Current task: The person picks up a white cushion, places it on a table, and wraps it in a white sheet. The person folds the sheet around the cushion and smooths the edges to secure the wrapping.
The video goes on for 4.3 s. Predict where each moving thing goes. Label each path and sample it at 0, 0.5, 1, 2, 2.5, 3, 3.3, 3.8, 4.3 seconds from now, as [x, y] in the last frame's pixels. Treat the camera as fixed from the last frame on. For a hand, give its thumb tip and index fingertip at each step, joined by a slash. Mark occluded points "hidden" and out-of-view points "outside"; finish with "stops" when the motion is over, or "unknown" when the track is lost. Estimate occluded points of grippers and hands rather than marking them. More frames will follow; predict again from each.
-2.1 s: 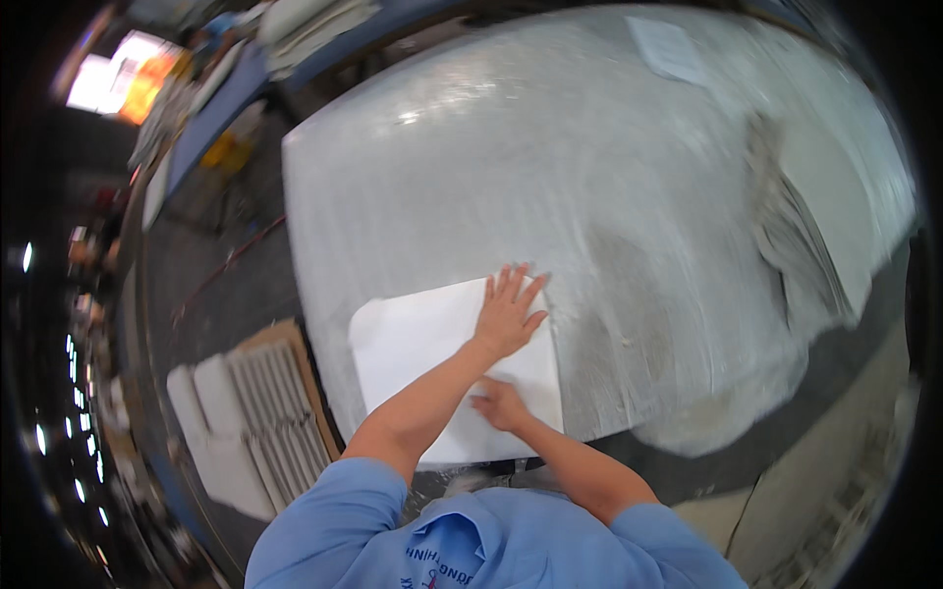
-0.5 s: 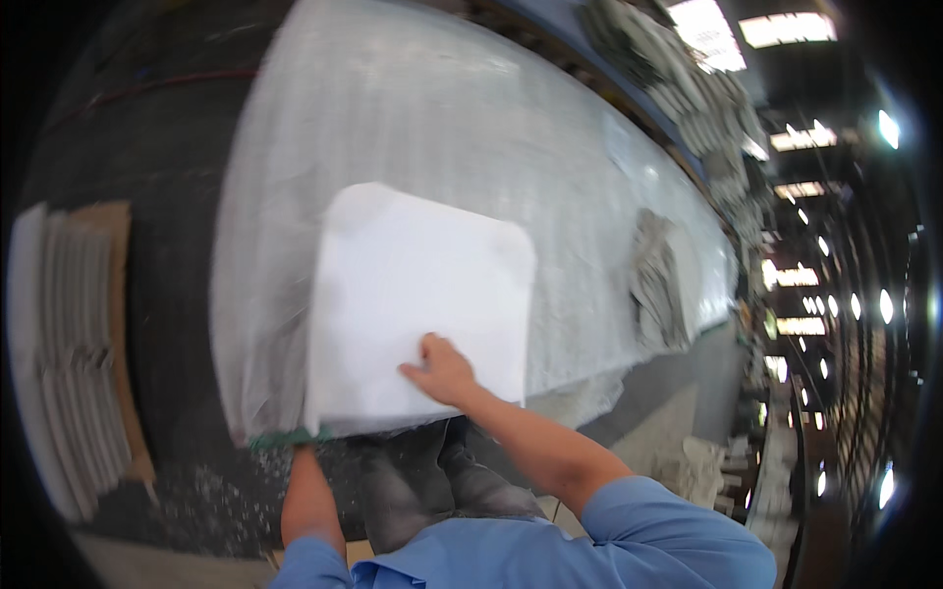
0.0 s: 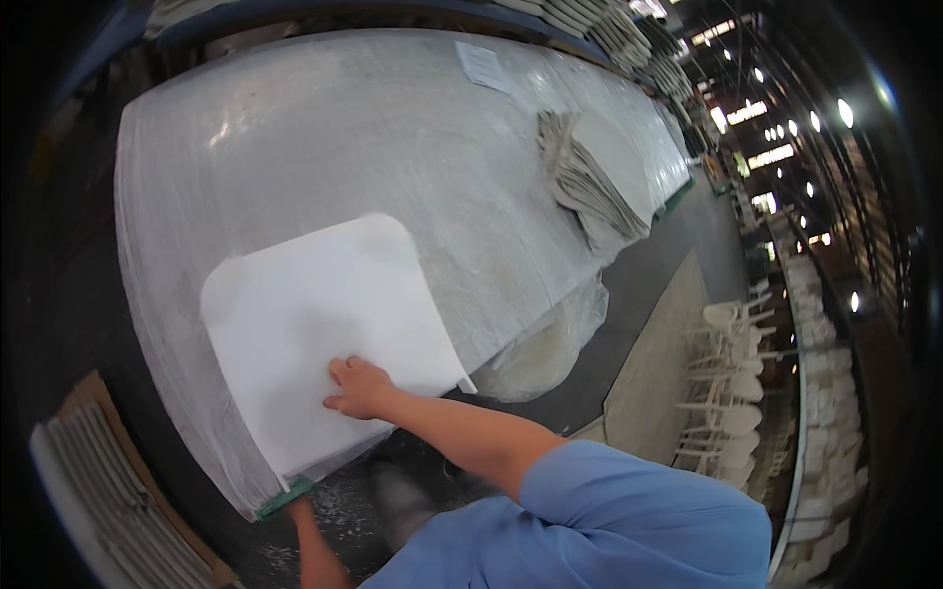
white batting sheet: hidden [558, 326] [527, 329] [627, 321] [641, 334] [621, 332] [601, 354] [597, 333] [613, 395]
white batting sheet: hidden hidden hidden hidden hidden [621, 303] [589, 315] [534, 331] [565, 317]
left hand: [291, 477]/[282, 475] [366, 516]/[349, 501] [514, 472]/[497, 470] [597, 361]/[598, 337] [615, 304]/[613, 302] [593, 311]/[591, 306] [581, 343]/[580, 342] [518, 347]/[502, 346] [514, 411]/[495, 414]
right hand: [331, 401]/[341, 378] [482, 372]/[476, 378] [506, 344]/[504, 354] [608, 316]/[596, 314] [627, 326]/[627, 317] [598, 334]/[597, 325] [577, 339]/[568, 340] [568, 333]/[564, 334] [585, 303]/[593, 297]

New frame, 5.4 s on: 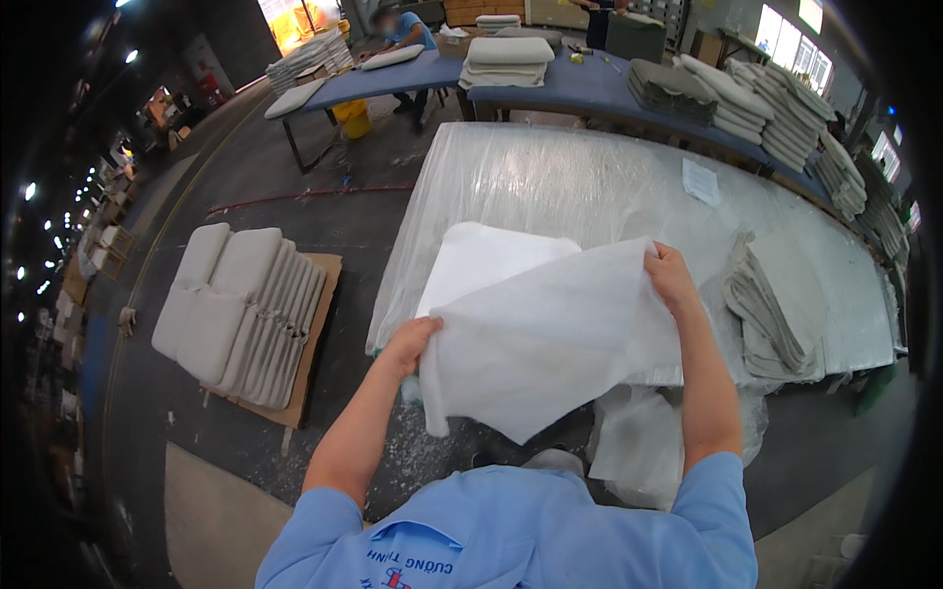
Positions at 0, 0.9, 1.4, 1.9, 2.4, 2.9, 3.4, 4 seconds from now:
white batting sheet: [538, 336] [540, 241] [516, 280] [502, 280] [505, 277] [514, 260] [513, 282] [512, 279]
left hand: [443, 322]/[450, 327] [441, 241]/[442, 256] [440, 265]/[444, 273] [431, 294]/[432, 302] [434, 277]/[431, 286] [434, 236]/[438, 242] [437, 289]/[438, 295] [455, 239]/[451, 251]
right hand: [640, 255]/[633, 254] [545, 138]/[551, 128] [587, 309]/[600, 308] [576, 341]/[591, 347] [573, 332]/[581, 338] [615, 299]/[617, 305] [579, 350]/[589, 353] [581, 279]/[587, 293]

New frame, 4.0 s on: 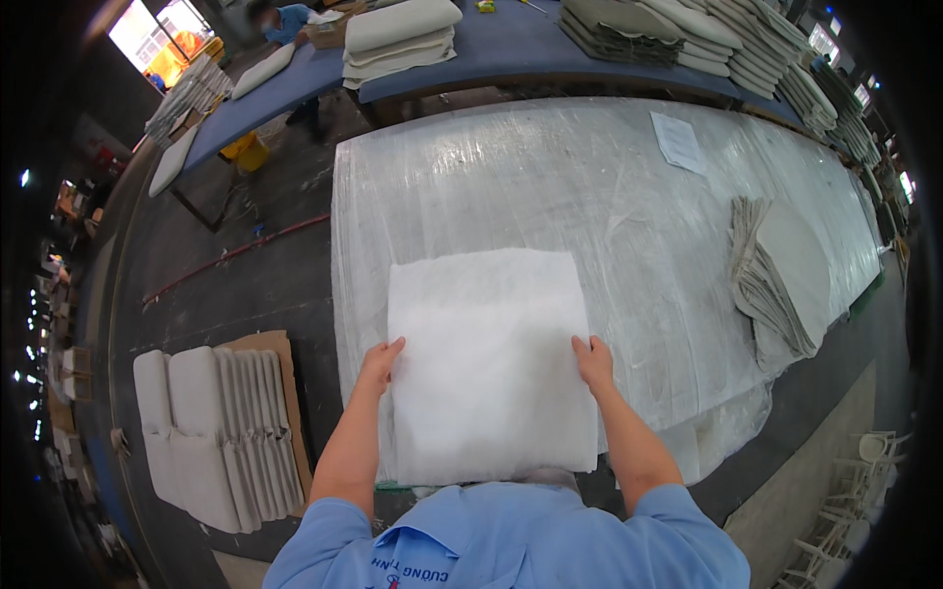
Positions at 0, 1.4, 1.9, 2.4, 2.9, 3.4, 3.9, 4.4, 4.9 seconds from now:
left hand: [404, 335]/[404, 344] [379, 289]/[378, 305] [387, 295]/[396, 308] [417, 366]/[417, 372] [393, 364]/[393, 369] [397, 366]/[397, 368] [402, 409]/[404, 411] [386, 401]/[389, 401] [408, 411]/[407, 410]
right hand: [573, 338]/[583, 348] [597, 289]/[598, 299] [591, 290]/[591, 307] [589, 329]/[591, 347] [600, 330]/[601, 339] [595, 336]/[595, 346] [596, 396]/[598, 407] [605, 385]/[609, 395] [593, 381]/[595, 390]

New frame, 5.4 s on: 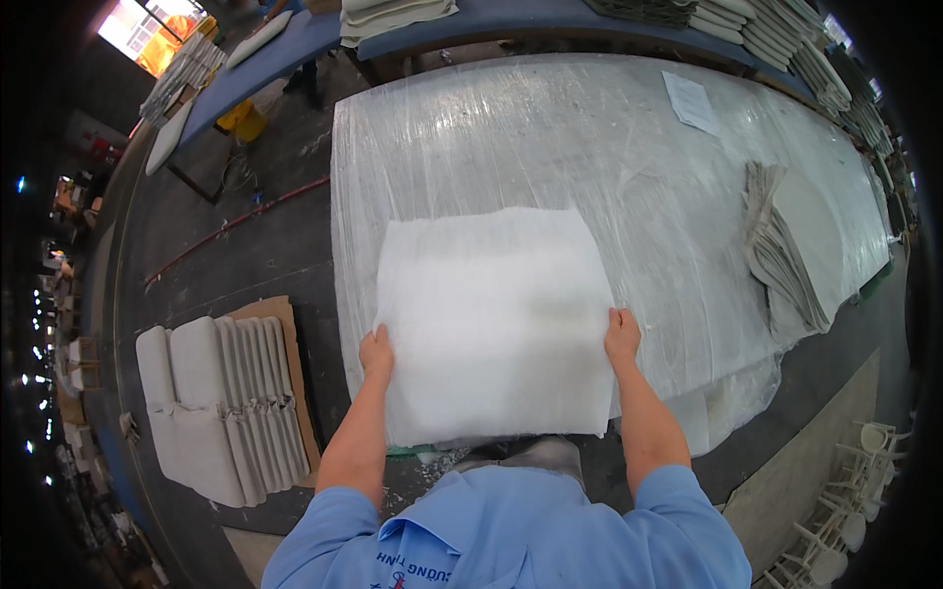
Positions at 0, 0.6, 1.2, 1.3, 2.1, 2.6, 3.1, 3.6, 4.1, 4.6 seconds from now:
white batting sheet: [497, 324] [494, 321] [494, 319] [495, 313] [490, 305] [495, 308] stops
left hand: [381, 321]/[384, 331] [388, 328]/[393, 337] [396, 222]/[386, 239] [390, 218]/[384, 230] [362, 221]/[365, 232] [394, 257]/[400, 270] [374, 255]/[374, 266] [387, 304]/[385, 315] [419, 348]/[423, 348] [397, 332]/[397, 337]
right hand: [612, 306]/[612, 318] [612, 301]/[608, 317] [564, 208]/[571, 225] [574, 205]/[578, 219] [605, 207]/[607, 220] [593, 241]/[594, 260] [609, 245]/[611, 261] [615, 301]/[613, 307] [600, 336]/[601, 345] [603, 310]/[601, 330]

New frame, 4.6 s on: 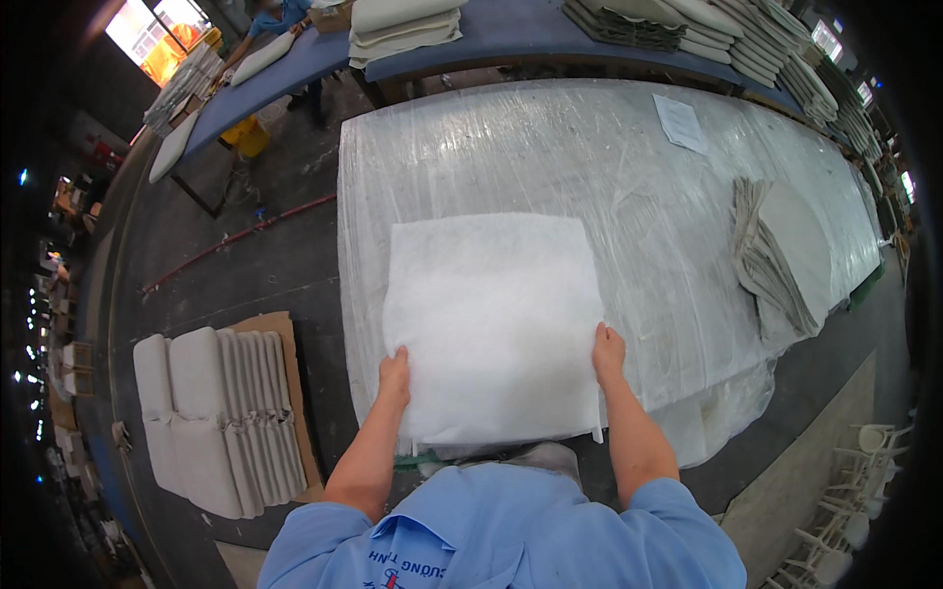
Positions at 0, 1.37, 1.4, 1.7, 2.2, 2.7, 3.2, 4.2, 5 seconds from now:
left hand: [403, 344]/[402, 350] [411, 408]/[413, 408] [412, 411]/[415, 410] [400, 401]/[401, 398] [408, 414]/[407, 406] [392, 386]/[397, 395] [398, 389]/[397, 397] [408, 397]/[410, 391] [403, 389]/[411, 396]
right hand: [600, 322]/[598, 341] [581, 387]/[580, 385] [580, 392]/[579, 389] [600, 359]/[593, 358] [600, 384]/[605, 391] [606, 374]/[605, 379] [609, 381]/[611, 380] [600, 380]/[601, 379] [598, 370]/[593, 386]

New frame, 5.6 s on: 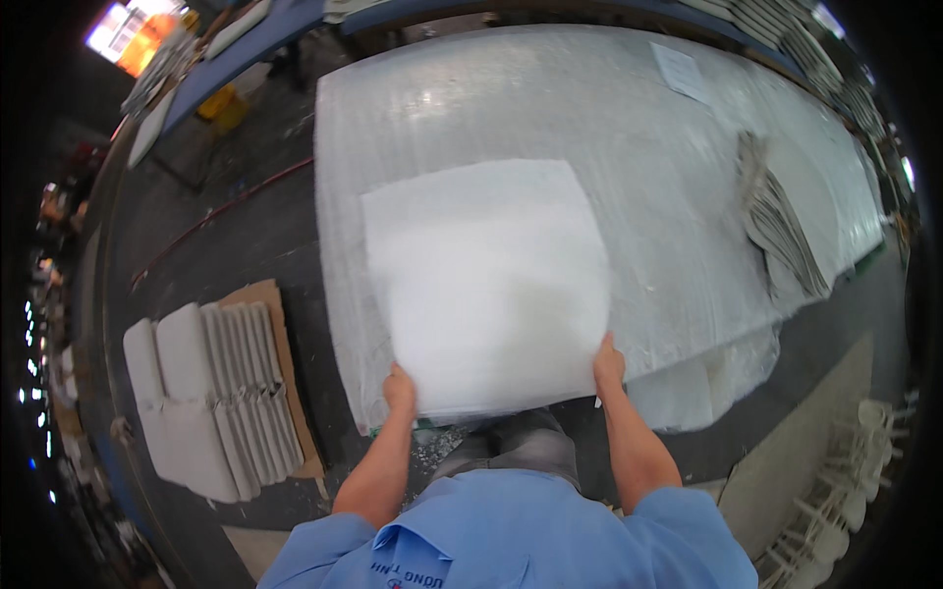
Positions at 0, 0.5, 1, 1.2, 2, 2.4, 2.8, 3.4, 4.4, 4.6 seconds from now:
left hand: [393, 358]/[399, 372] [372, 338]/[384, 347] [374, 302]/[381, 310] [368, 303]/[374, 311] [392, 303]/[384, 303] [381, 310]/[393, 324] [389, 305]/[391, 316] [377, 240]/[382, 249] [380, 226]/[383, 245] [390, 231]/[386, 244]
right hand: [608, 330]/[602, 347] [628, 307]/[622, 314] [606, 280]/[606, 294] [608, 281]/[607, 294] [601, 286]/[602, 285] [596, 289]/[592, 310] [591, 277]/[593, 298] [588, 230]/[589, 238] [579, 212]/[580, 231] [586, 218]/[592, 233]

